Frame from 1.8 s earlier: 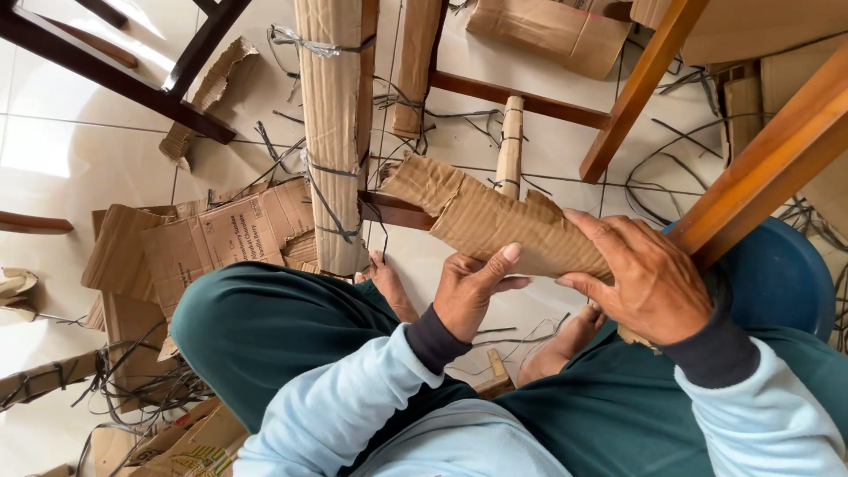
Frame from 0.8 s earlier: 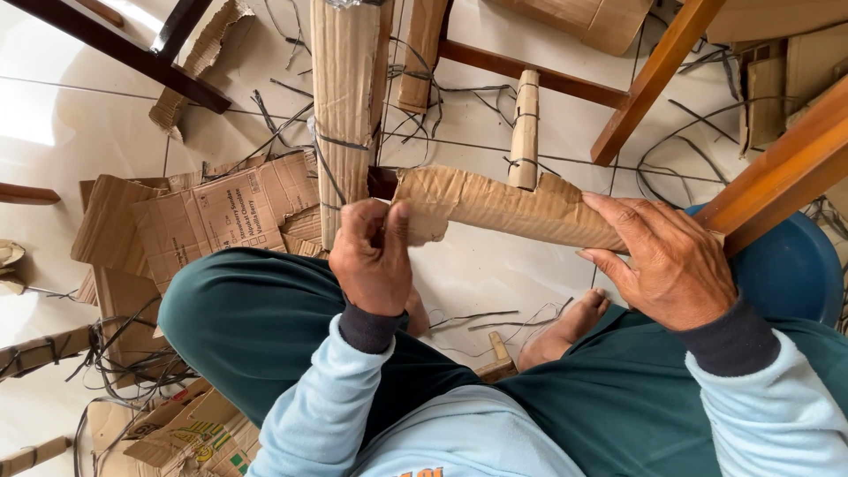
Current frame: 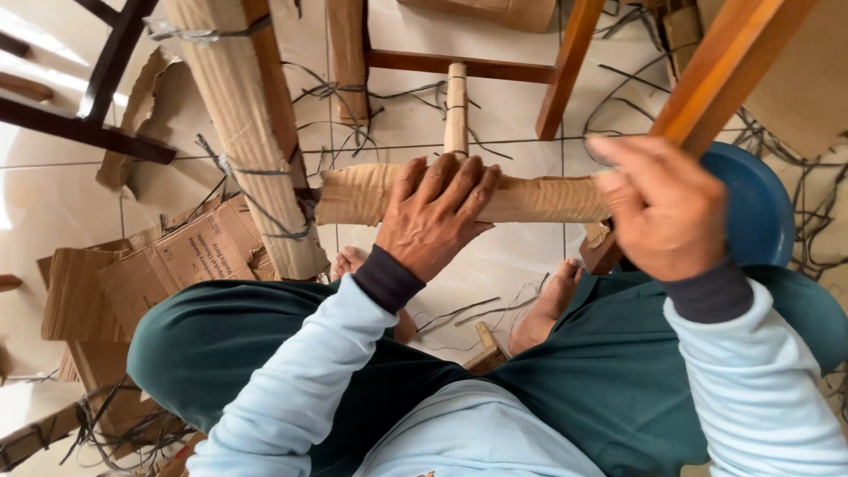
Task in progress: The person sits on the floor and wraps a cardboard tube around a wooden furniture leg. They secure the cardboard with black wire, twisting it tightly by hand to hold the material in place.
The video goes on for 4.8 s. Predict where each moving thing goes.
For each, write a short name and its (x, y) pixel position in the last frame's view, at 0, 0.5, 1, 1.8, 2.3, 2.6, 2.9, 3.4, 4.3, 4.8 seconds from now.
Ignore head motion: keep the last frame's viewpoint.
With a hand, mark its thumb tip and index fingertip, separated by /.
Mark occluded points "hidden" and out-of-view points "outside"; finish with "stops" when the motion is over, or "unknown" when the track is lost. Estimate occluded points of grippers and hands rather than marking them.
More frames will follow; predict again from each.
left hand: (492, 221)/(495, 170) (498, 215)/(490, 180) (496, 204)/(488, 182) (516, 209)/(536, 186) (543, 197)/(546, 187) (538, 222)/(559, 177) (547, 228)/(573, 185) (571, 200)/(548, 181) (573, 204)/(558, 191) (569, 219)/(564, 181)
right hand: (599, 173)/(593, 144) (601, 260)/(601, 256) (582, 203)/(560, 216) (577, 193)/(557, 203) (597, 193)/(586, 204) (599, 192)/(590, 207) (597, 194)/(587, 200) (592, 200)/(575, 207) (589, 204)/(578, 212) (499, 275)/(566, 264)

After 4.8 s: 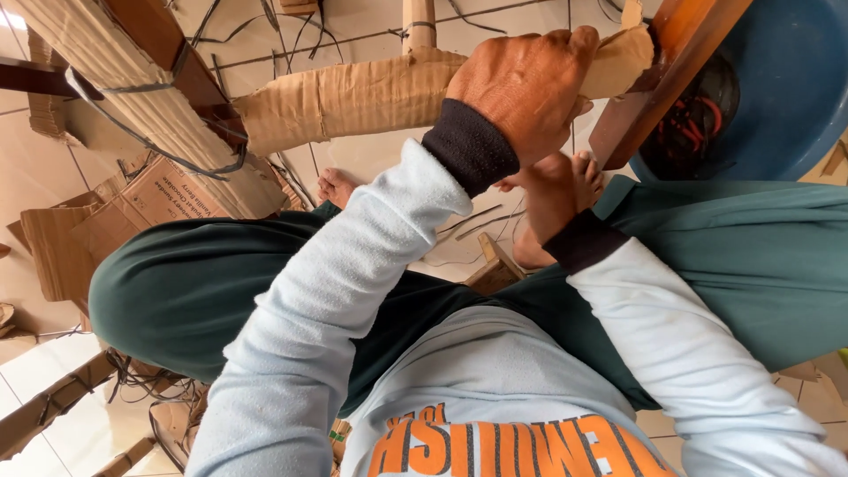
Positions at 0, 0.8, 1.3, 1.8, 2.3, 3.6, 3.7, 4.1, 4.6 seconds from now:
long black tie strip: (466, 219) (472, 229) (461, 224) (443, 216) (526, 189) (533, 76) (529, 72) (541, 64) (550, 84)
left hand: (582, 98)/(575, 44) (571, 89)/(573, 51) (574, 100)/(556, 63) (590, 55)/(569, 42) (588, 95)/(613, 11) (567, 15)/(542, 36) (567, 11)/(538, 36) (578, 3)/(553, 39) (593, 34)/(563, 60)
right hand: (500, 179)/(578, 157) (499, 205)/(500, 209) (492, 168)/(489, 174) (526, 123)/(523, 128) (633, 122)/(626, 125) (800, 29)/(780, 26) (765, 60)/(741, 59) (660, 97)/(651, 93) outside

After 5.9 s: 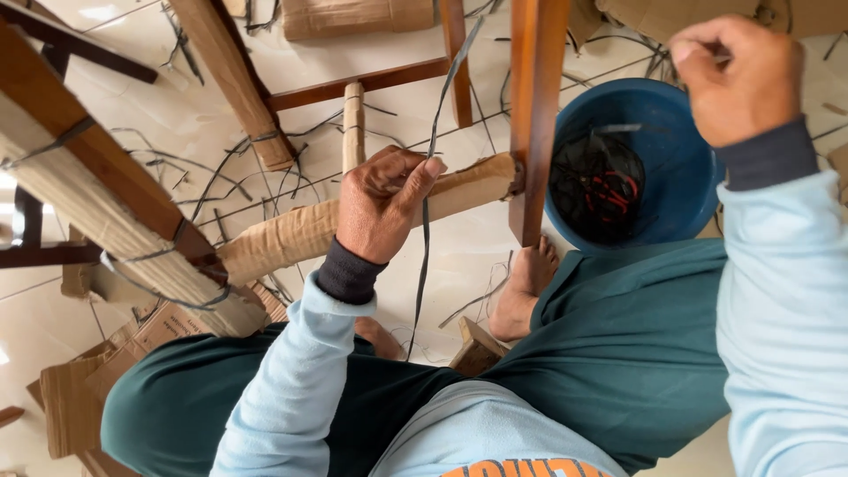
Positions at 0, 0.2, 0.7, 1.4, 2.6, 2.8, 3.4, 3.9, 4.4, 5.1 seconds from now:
long black tie strip: (427, 192) (413, 184) (420, 191) (460, 182) (470, 269) (445, 276) stops
gray-black tie strip: hidden hidden hidden hidden hidden hidden hidden (684, 116) (682, 141) (555, 170)
left hand: (440, 163)/(437, 186) (408, 150)/(417, 167) (422, 168)/(425, 170) (410, 151)/(419, 158) (479, 278)/(474, 279) (479, 311)/(474, 268) (441, 187)/(446, 193) (448, 184)/(450, 191) (452, 180)/(458, 178) (454, 177)/(449, 191)
right hand: (683, 41)/(677, 43) (559, 174)/(536, 167) (426, 208)/(419, 174) (447, 188)/(441, 207) (651, 96)/(629, 102) (662, 97)/(649, 101) (601, 208)/(607, 217) (691, 84)/(681, 85) (687, 92)/(675, 98) (566, 162)/(558, 176)

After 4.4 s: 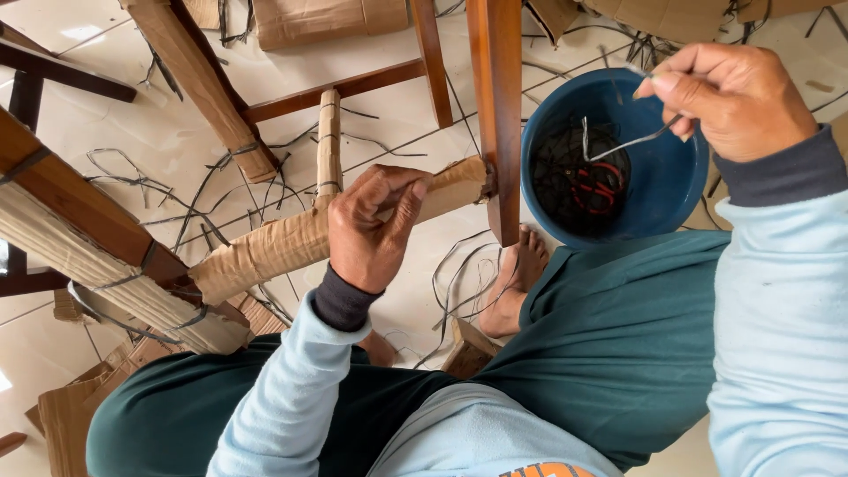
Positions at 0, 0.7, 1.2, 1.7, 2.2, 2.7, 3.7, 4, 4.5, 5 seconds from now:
gray-black tie strip: (656, 130) (522, 169) (440, 219) (422, 241) (414, 227) (422, 227) (406, 204) (412, 204) stops
left hand: (420, 185)/(427, 182) (420, 183)/(417, 196) (434, 191)/(425, 206) (407, 174)/(402, 182) (407, 174)/(407, 198) (409, 167)/(414, 171) (416, 176)/(405, 204) (416, 178)/(417, 201) (413, 196)/(425, 181) (410, 183)/(420, 171)
right hand: (657, 80)/(647, 87) (534, 160)/(527, 175) (454, 231)/(445, 204) (438, 248)/(430, 255) (414, 211)/(419, 206) (442, 240)/(429, 253) (421, 165)/(444, 156) (418, 174)/(432, 189) (430, 203)/(443, 218) (427, 182)/(422, 178)

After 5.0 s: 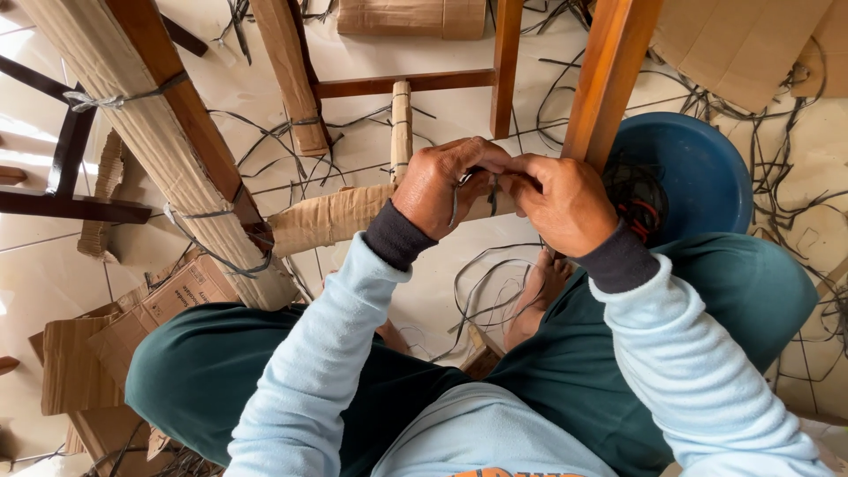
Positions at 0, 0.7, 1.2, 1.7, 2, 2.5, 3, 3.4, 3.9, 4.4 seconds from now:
left hand: (496, 174)/(513, 164) (466, 168)/(466, 170) (490, 123)/(477, 159) (521, 116)/(509, 136) (503, 112)/(500, 135) (493, 177)/(483, 185) (498, 182)/(503, 180) (499, 194)/(507, 193) (495, 186)/(499, 182) (493, 181)/(498, 182)
right hand: (505, 179)/(498, 175) (527, 177)/(527, 204) (520, 215)/(511, 234) (530, 196)/(521, 224) (528, 218)/(513, 241) (524, 215)/(511, 237) (537, 213)/(523, 233) (543, 160)/(529, 178) (511, 192)/(509, 179) (509, 195)/(510, 198)

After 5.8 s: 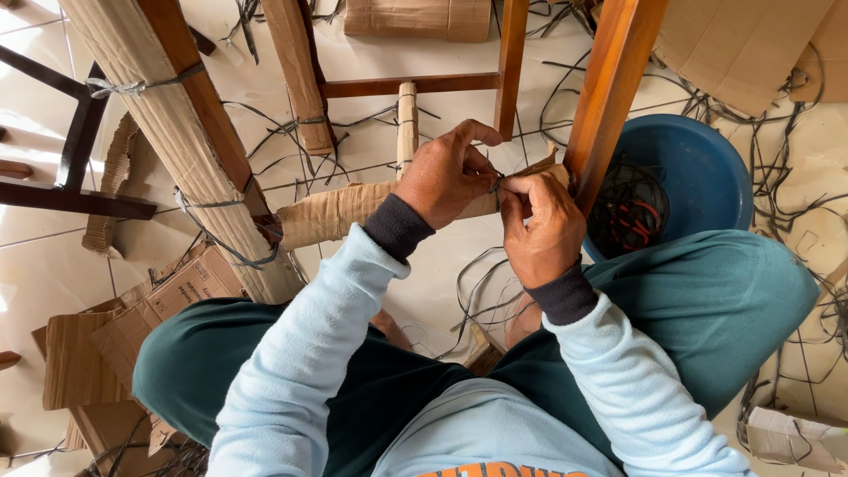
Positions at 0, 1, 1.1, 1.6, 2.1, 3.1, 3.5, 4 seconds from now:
torn brown cardboard wrap: (423, 203) (423, 203) (423, 203) (423, 203) (423, 203) (456, 206) (476, 211) (475, 211)
gray-black tie strip: (498, 188) (495, 186) (497, 187) (498, 193) (498, 197) (534, 198) stops
left hand: (490, 182)/(499, 146) (486, 179)/(484, 140) (483, 177)/(485, 140) (469, 165)/(471, 137) (469, 166)/(472, 137) (407, 217)/(404, 211) (430, 251)/(413, 219) (424, 239)/(417, 230)
right hand: (507, 185)/(503, 183) (491, 151)/(490, 156) (505, 151)/(503, 158) (534, 194)/(524, 212) (524, 209)/(519, 222) (570, 178)/(573, 179) (596, 172)/(594, 181) (602, 176)/(594, 169)

